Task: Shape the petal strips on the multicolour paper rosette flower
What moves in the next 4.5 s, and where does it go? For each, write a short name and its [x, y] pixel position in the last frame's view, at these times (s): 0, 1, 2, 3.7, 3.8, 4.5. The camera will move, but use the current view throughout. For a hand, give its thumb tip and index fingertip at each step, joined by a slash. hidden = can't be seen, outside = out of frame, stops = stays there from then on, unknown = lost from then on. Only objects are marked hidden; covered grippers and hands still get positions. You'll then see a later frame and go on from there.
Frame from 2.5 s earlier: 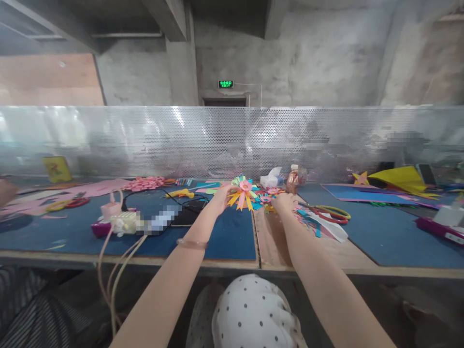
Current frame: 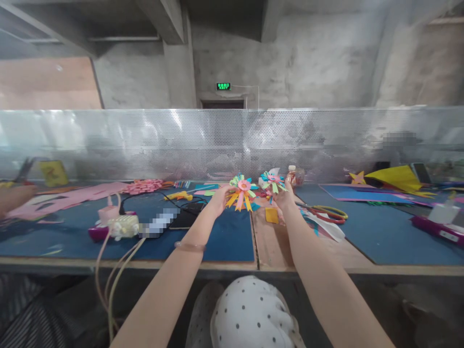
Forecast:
multicolour paper rosette with yellow base: [242, 189] [243, 189] [242, 188] [244, 183] [244, 182] [234, 177]
blue and pink paper rosette with green base: [273, 181] [275, 181] [271, 178] hidden [277, 187] [279, 193]
left hand: [235, 184]/[238, 186] [235, 184]/[238, 187] [235, 183]/[238, 187] [237, 184]/[239, 185] [236, 184]/[239, 185] [227, 178]/[229, 179]
right hand: [281, 178]/[276, 178] [275, 180]/[271, 181] [269, 181]/[266, 181] unknown

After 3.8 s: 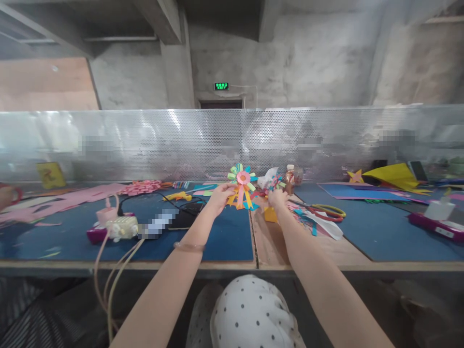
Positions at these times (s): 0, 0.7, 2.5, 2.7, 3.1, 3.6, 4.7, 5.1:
multicolour paper rosette with yellow base: [243, 182] [233, 177] [249, 194] [251, 186] [246, 185] [246, 179] stops
left hand: [235, 184]/[237, 185] [225, 178]/[228, 179] [235, 189]/[236, 192] [236, 188]/[237, 189] [237, 188]/[238, 189] [237, 190]/[238, 191] stops
right hand: [271, 184]/[273, 183] [243, 187]/[240, 191] [247, 185]/[244, 186] [246, 186]/[243, 188] [244, 188]/[241, 191] [243, 192]/[240, 194] stops

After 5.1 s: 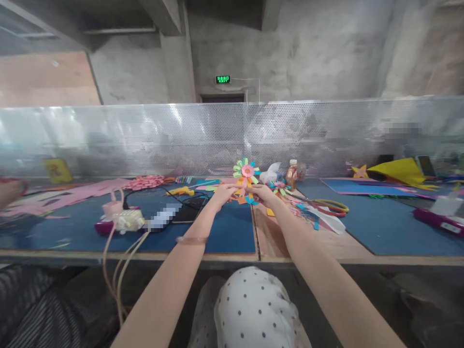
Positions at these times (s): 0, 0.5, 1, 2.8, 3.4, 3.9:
multicolour paper rosette with yellow base: [246, 174] [257, 175] [253, 177] [244, 178] [250, 187] [249, 185]
right hand: [246, 186]/[245, 189] [253, 184]/[252, 186] [250, 185]/[249, 187] [253, 180]/[250, 182] [259, 178]/[257, 179] [256, 178]/[253, 178]

